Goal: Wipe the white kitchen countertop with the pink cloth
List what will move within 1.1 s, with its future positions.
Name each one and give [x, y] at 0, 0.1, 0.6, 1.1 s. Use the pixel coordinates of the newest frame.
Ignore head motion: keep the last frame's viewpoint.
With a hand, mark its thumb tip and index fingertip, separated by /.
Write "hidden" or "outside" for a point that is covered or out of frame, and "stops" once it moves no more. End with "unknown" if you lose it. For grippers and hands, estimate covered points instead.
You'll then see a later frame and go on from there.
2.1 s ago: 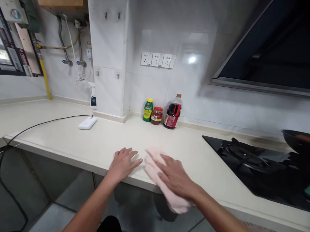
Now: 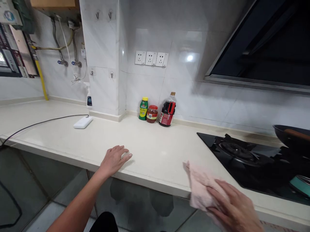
pink cloth: [207, 192] [221, 197] [141, 176] [168, 183]
right hand: [210, 204]/[207, 191] [224, 206]/[220, 191] [146, 182]/[147, 169] [165, 178]/[165, 168]

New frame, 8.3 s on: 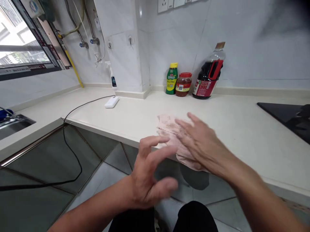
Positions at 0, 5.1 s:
pink cloth: [179, 142] [171, 122]
left hand: [177, 176]/[177, 146] [182, 117]/[171, 107]
right hand: [176, 143]/[168, 133] [212, 148]/[211, 141]

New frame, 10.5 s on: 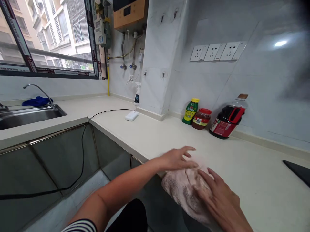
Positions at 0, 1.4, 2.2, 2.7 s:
pink cloth: [188, 189] [218, 197] [238, 178] [226, 196]
left hand: [198, 169]/[196, 151] [176, 151]/[176, 150] [174, 149]/[174, 148] [176, 150]/[175, 148]
right hand: [201, 186]/[200, 174] [229, 204]/[217, 190] [235, 162]/[238, 159] [219, 190]/[213, 178]

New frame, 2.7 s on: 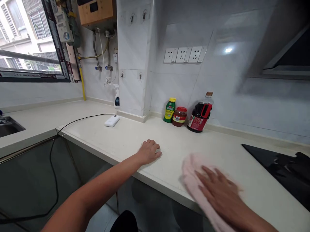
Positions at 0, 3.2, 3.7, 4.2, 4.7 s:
pink cloth: [207, 189] hidden hidden [257, 214] [168, 173]
left hand: [160, 153]/[159, 150] [156, 151]/[158, 149] [156, 150]/[158, 149] [157, 151]/[158, 149] [156, 148]/[157, 148]

